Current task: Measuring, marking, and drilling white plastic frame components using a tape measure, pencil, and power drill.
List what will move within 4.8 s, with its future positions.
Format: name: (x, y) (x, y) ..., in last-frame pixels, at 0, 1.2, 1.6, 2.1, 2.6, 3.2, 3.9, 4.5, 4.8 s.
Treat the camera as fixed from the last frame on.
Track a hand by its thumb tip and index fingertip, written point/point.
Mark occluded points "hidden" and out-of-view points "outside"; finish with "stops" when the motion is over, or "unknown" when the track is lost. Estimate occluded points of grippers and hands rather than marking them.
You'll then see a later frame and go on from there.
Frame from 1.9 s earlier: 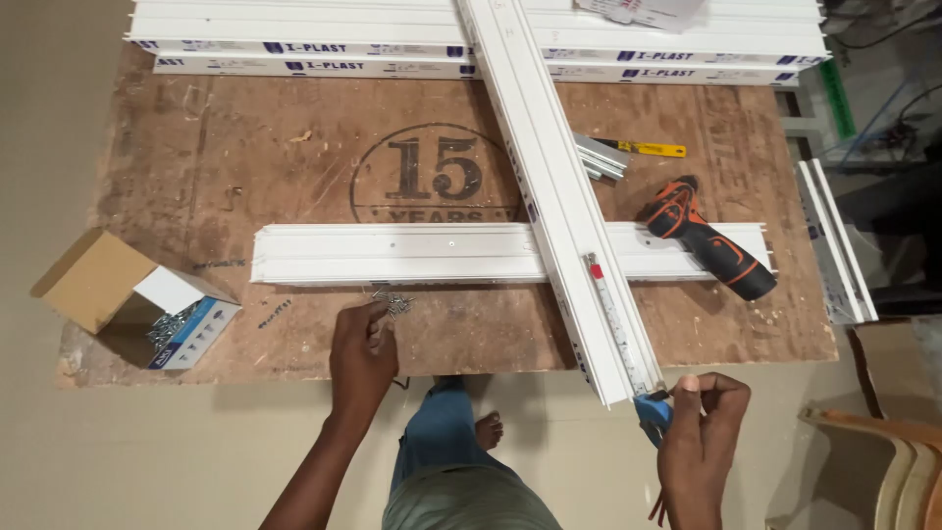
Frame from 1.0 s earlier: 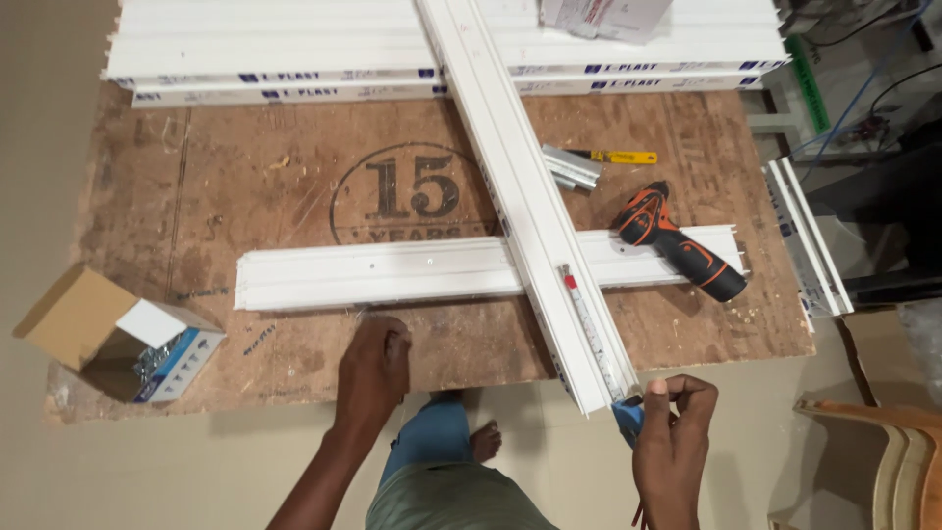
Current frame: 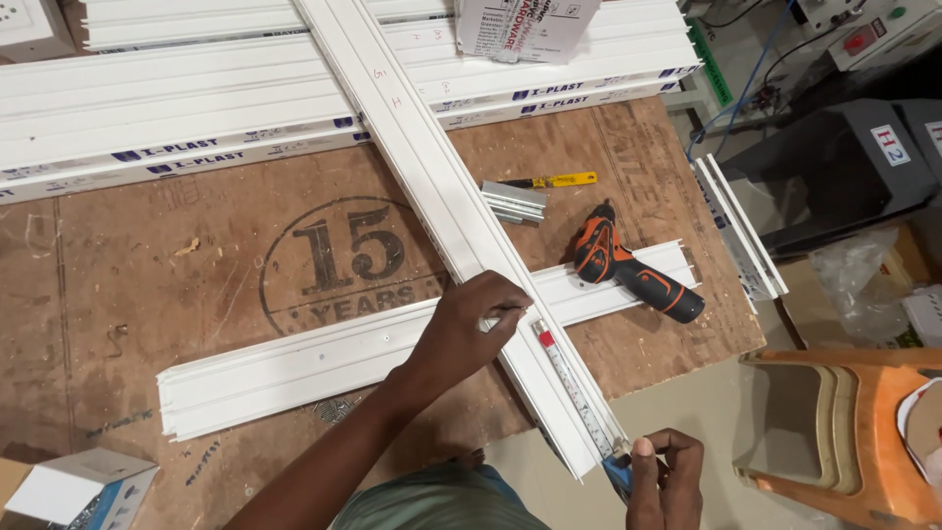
tape measure: (620, 471) (630, 436) (723, 326) (671, 241) stops
orange and black cordless drill: (620, 264) (620, 264) (620, 264) (620, 264) (602, 253) (681, 323) (661, 326) (624, 305) (636, 301)
left hand: (520, 316)/(527, 304) (520, 314)/(538, 284) (518, 316)/(542, 272) (511, 320)/(535, 266) (506, 319)/(527, 265) (508, 318)/(532, 262) (511, 323)/(535, 267) (510, 302)/(524, 272) (615, 278)/(635, 224)
right hand: (644, 442)/(653, 446) (675, 445)/(689, 442) (764, 330)/(779, 333) (743, 302)/(776, 295) (610, 290)/(607, 210) (663, 365)/(655, 304) (634, 374)/(635, 328) (604, 349)/(581, 305) (593, 350)/(601, 310)

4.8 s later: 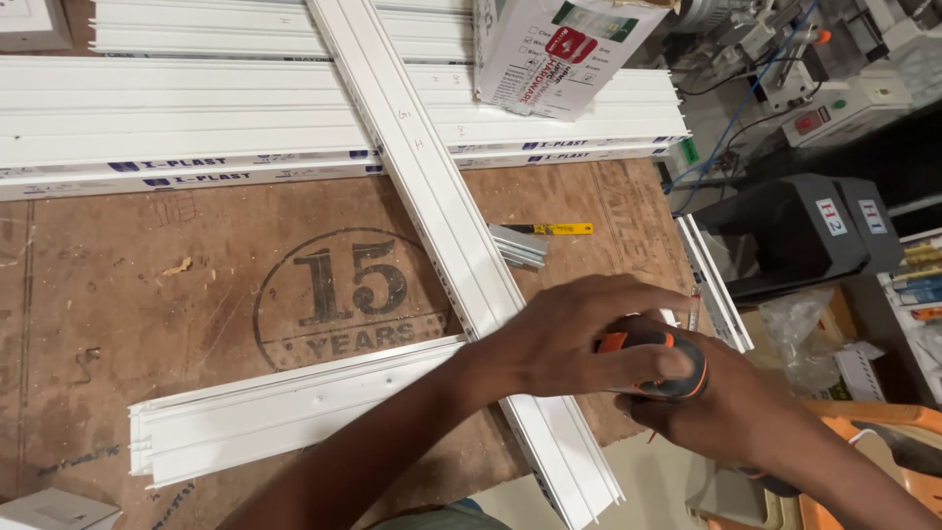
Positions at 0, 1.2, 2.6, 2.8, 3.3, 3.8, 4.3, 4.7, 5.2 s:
orange and black cordless drill: (653, 361) (654, 349) (644, 358) (644, 361) (608, 381) (612, 356) (597, 364) (622, 349) (658, 336)
left hand: (678, 356)/(675, 296) (669, 353)/(695, 337) (657, 363)/(685, 335) (656, 366)/(681, 335) (418, 373)/(427, 346) (305, 490)/(305, 473) (315, 480)/(310, 474) (346, 463)/(343, 452) (500, 307)/(509, 284)
right hand: (618, 408)/(621, 368) (624, 408)/(625, 380) (617, 413)/(617, 369) (619, 413)/(617, 370) (619, 423)/(577, 357) (616, 391)/(587, 353) (626, 399)/(587, 337) (627, 390)/(616, 351) (641, 384)/(639, 343)

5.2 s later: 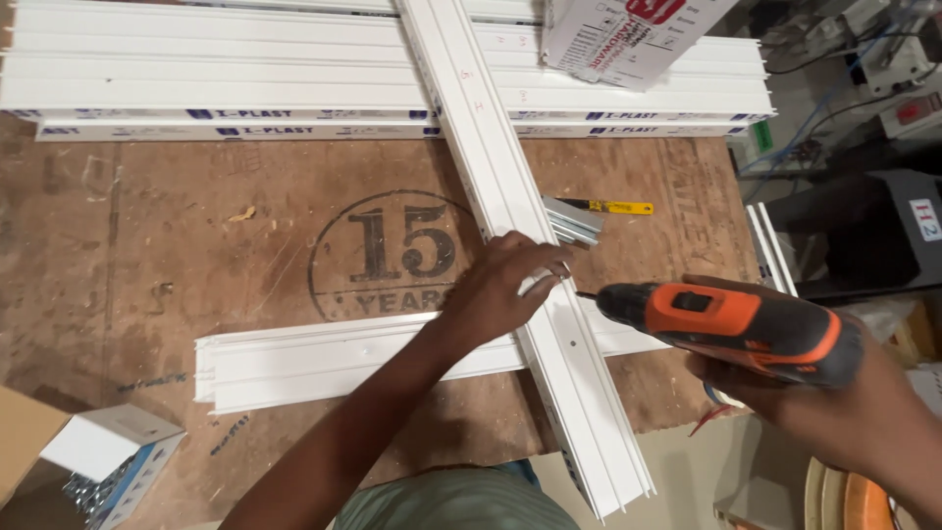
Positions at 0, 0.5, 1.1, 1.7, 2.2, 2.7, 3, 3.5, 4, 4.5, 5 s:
orange and black cordless drill: (729, 325) (693, 290) (677, 281) (671, 261) (668, 260) (657, 257) (683, 256) (675, 254) (668, 252) stops
left hand: (552, 282)/(564, 258) (556, 284)/(573, 244) (553, 279)/(567, 239) (520, 282)/(564, 229) (519, 285)/(561, 230) (604, 216)/(626, 154) (716, 247)/(731, 201) (693, 235)/(714, 239) (690, 237)/(697, 219) (683, 240)/(696, 218) (671, 241)/(685, 225)
right hand: (698, 374)/(700, 333) (661, 337)/(666, 301) (642, 325)/(650, 238) (633, 303)/(633, 268) (632, 303)/(629, 269) (633, 313)/(605, 267) (640, 315)/(654, 307) (623, 310)/(637, 282) (630, 310)/(644, 291) (633, 312)/(642, 294) (633, 314)/(650, 296)

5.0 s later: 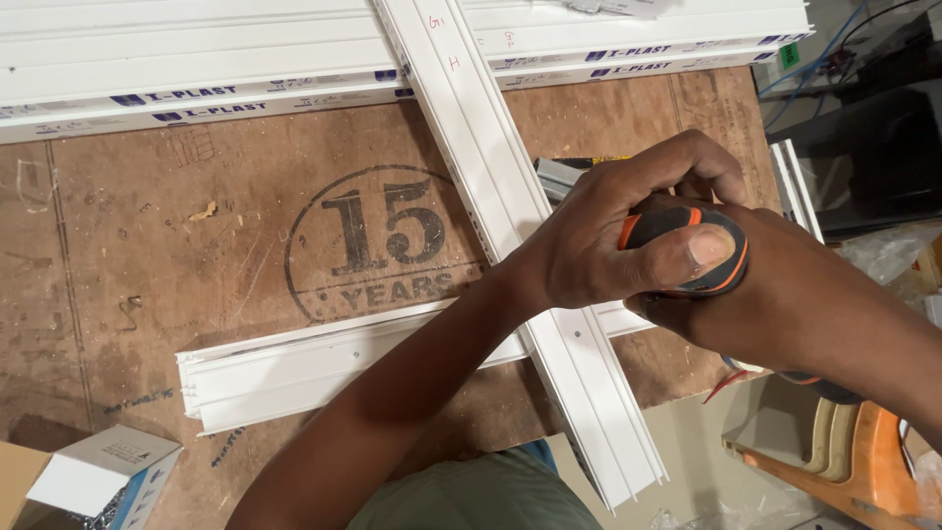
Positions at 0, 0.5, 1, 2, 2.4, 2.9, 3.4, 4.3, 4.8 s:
long white plastic profile: (496, 180) (496, 180) (496, 180) (496, 180) (496, 180) (496, 180) (497, 174) (492, 132) (483, 138)
orange and black cordless drill: (686, 247) (687, 244) (682, 239) (679, 258) (680, 262) (755, 237) (824, 307) (687, 286) (696, 302)
left hand: (703, 254)/(716, 215) (712, 250)/(714, 210) (688, 244)/(710, 204) (699, 269)/(701, 219) (717, 278)/(704, 219) (554, 255)/(558, 227) (530, 262)/(537, 253) (493, 204)/(438, 162) (526, 196)/(462, 159)
right hand: (645, 314)/(665, 290) (654, 312)/(673, 293) (657, 307)/(672, 290) (655, 314)/(653, 274) (656, 318)/(649, 264) (710, 285)/(706, 220) (782, 338)/(801, 285) (673, 329)/(708, 259) (579, 366)/(587, 335)

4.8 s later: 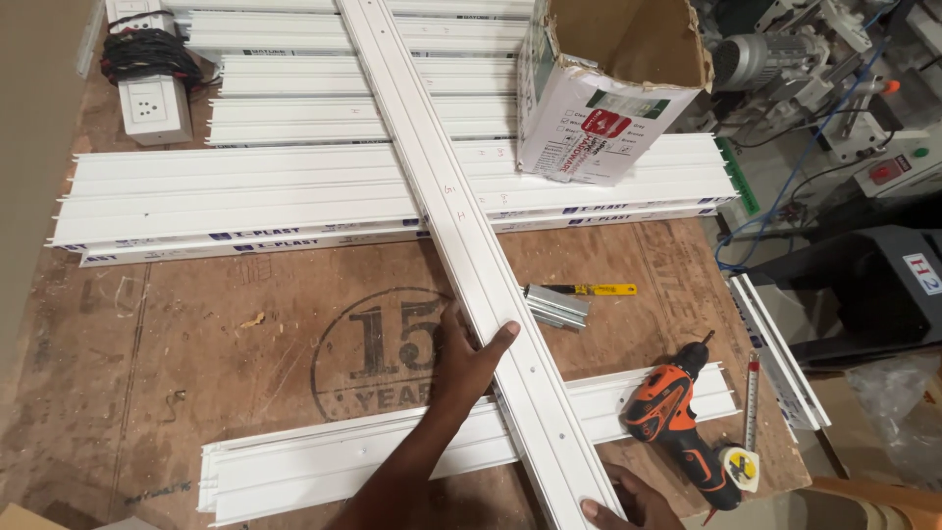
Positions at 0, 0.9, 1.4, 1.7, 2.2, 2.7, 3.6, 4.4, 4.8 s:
long white plastic profile: (483, 283) (454, 280) (442, 283) (433, 274) (448, 261) (450, 264) (450, 271) (467, 310) (467, 299)
short metal channel insert: hidden hidden hidden hidden hidden hidden (577, 345) outside outside
left hand: (515, 327)/(466, 299) (493, 304)/(460, 298) (462, 307)/(448, 303) (460, 313)/(444, 306) (459, 284)/(425, 279) (477, 323)/(420, 290) (474, 325)/(446, 315) (482, 335)/(467, 341) (487, 341)/(471, 338)
right hand: (586, 496)/(593, 464) outside/(605, 512) outside/(601, 489) (605, 519)/(580, 484) (536, 524)/(561, 445) (573, 363)/(573, 337) (601, 331)/(597, 326) outside outside

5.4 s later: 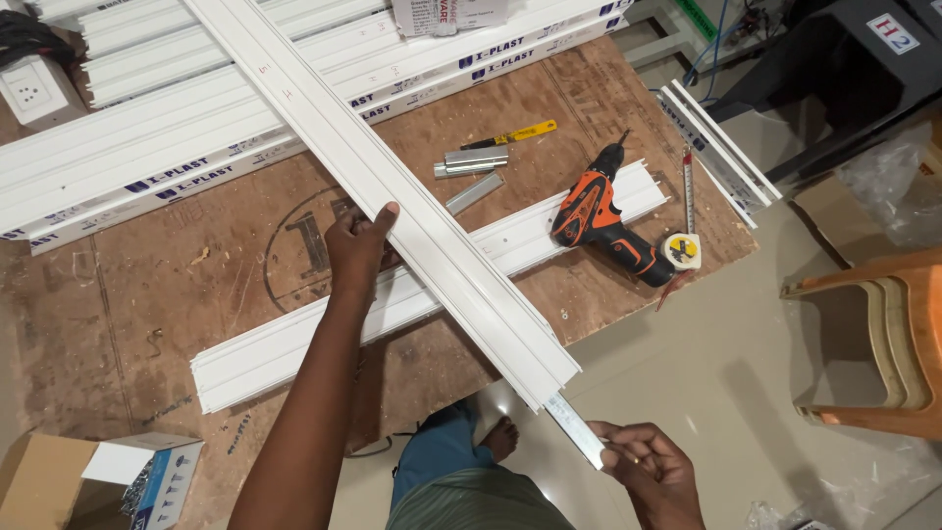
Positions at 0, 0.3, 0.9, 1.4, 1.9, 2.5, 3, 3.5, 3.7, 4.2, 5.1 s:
tape measure: (681, 250) (681, 250) (681, 250) (681, 250) (681, 250) (681, 250) (681, 250) (688, 251) (697, 265) (744, 508) outside
short metal channel insert: (575, 428) (577, 423) (557, 399) hidden hidden hidden hidden hidden hidden hidden hidden
right hand: (611, 461)/(614, 444) (614, 444)/(622, 435) (565, 402)/(564, 394) (559, 401)/(553, 386) (555, 395)/(560, 394) (555, 394)/(562, 394) (609, 363)/(598, 362) (668, 242)/(701, 239) (699, 246)/(717, 242) (745, 473)/(721, 461) outside/(659, 503)

